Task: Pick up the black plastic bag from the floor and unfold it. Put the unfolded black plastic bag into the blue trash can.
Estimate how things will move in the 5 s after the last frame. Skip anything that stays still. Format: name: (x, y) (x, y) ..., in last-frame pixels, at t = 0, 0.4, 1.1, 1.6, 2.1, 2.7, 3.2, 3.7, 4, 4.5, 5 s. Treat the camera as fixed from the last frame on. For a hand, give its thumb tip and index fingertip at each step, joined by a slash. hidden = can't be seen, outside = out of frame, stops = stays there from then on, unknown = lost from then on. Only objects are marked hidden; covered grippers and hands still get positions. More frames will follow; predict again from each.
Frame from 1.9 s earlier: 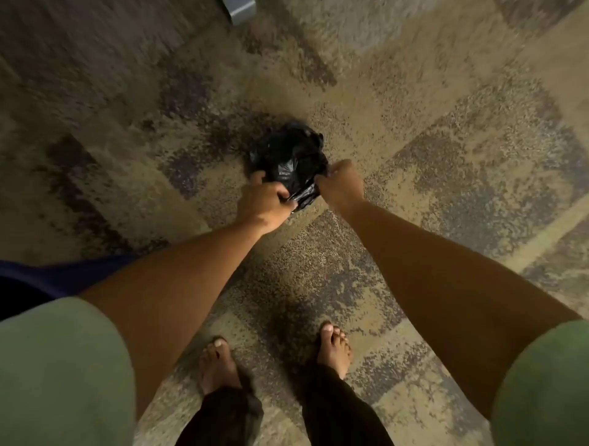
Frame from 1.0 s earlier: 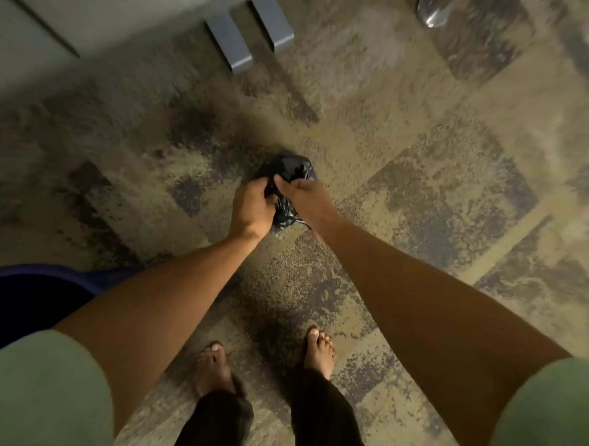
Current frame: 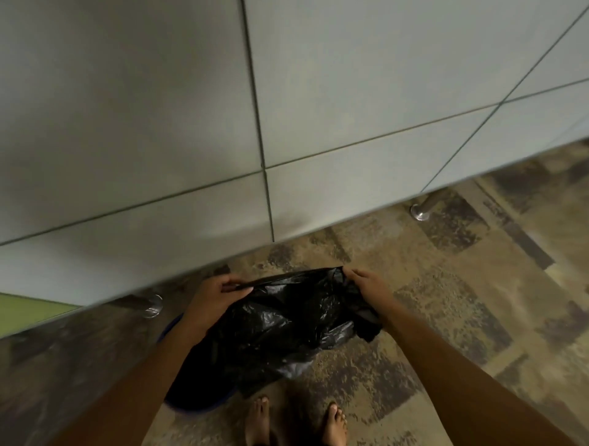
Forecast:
black plastic bag: (290, 317) (258, 330) outside outside outside outside (87, 422) (91, 412) (109, 400) (149, 398) (170, 389)
left hand: (252, 293)/(253, 287) (185, 317)/(199, 324) (40, 399)/(88, 419) outside outside outside/(9, 356) outside outside (2, 433)/outside outside (96, 435)/(94, 407)
right hand: (343, 268)/(336, 280) (358, 260)/(347, 267) (143, 442)/outside (34, 397)/(50, 432) (37, 344)/(66, 330) (76, 357)/(41, 387) (135, 316)/(134, 329) (167, 317)/(160, 313) (234, 335)/(204, 319) (231, 376)/(225, 344) (216, 347)/(215, 324)

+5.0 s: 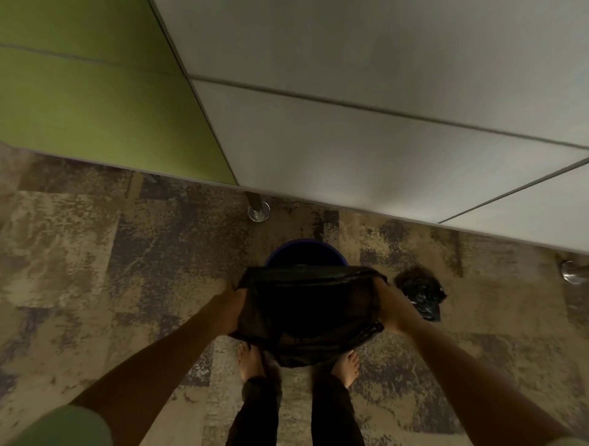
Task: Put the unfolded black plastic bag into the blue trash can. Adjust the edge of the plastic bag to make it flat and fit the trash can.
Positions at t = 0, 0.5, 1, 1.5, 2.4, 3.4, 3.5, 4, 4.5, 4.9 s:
black plastic bag: (308, 311) (311, 285) (299, 276) (306, 284) (302, 272) (304, 275) (304, 275) (304, 277) (304, 277) (306, 284)
left hand: (237, 310)/(236, 283) (260, 289)/(259, 266) unknown
right hand: (367, 301)/(368, 277) (356, 283)/(355, 252) (334, 256)/(343, 257) (331, 292)/(318, 270) (349, 256)/(341, 246) (352, 266)/(347, 263) (353, 273)/(350, 269) (357, 302)/(354, 303) (352, 310)/(347, 308) (342, 318)/(340, 310)

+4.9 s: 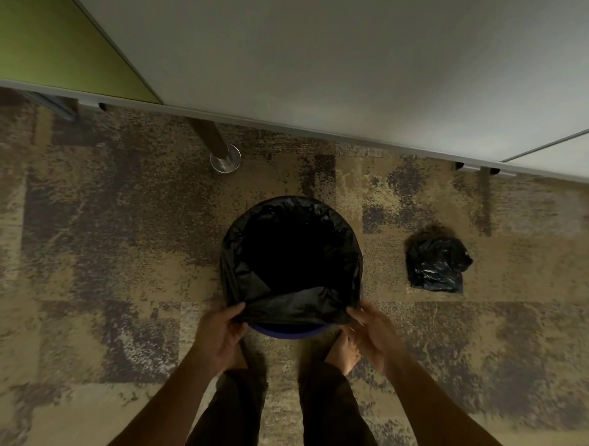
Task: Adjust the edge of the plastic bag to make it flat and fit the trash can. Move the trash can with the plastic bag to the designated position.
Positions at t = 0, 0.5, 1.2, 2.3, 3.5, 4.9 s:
black plastic bag: (292, 262) (289, 280) (293, 270) (291, 261) (287, 252) (264, 260)
blue round trash can: (292, 270) (292, 270) (292, 270) (292, 270) (292, 270) (244, 271)
left hand: (245, 305)/(245, 303) (240, 332)/(237, 335) (250, 339)/(240, 329) (246, 326)/(251, 318) (275, 275)/(276, 265) (201, 273)/(196, 266)
right hand: (346, 311)/(342, 298) (346, 339)/(340, 332) (347, 330)/(337, 322) (329, 330)/(322, 326) (297, 276)/(305, 277) (332, 274)/(330, 251)

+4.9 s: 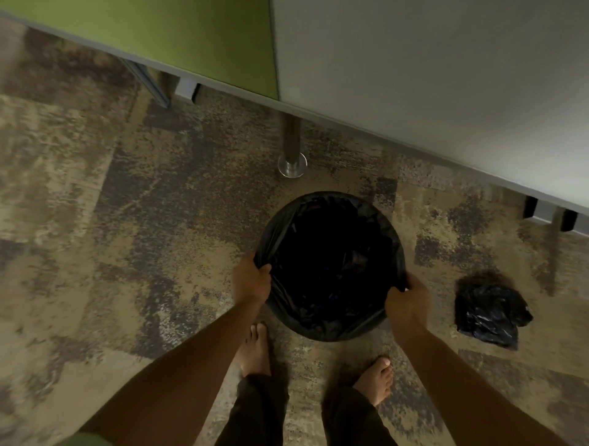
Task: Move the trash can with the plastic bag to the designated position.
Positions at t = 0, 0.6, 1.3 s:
black plastic bag: (329, 264) (167, 207) (78, 147)
blue round trash can: (329, 267) (146, 211) (56, 146)
left hand: (267, 264)/(261, 257) (105, 241)/(102, 243) (31, 190)/(33, 195)
right hand: (398, 291)/(396, 268) (228, 200)/(237, 169) (140, 134)/(136, 110)

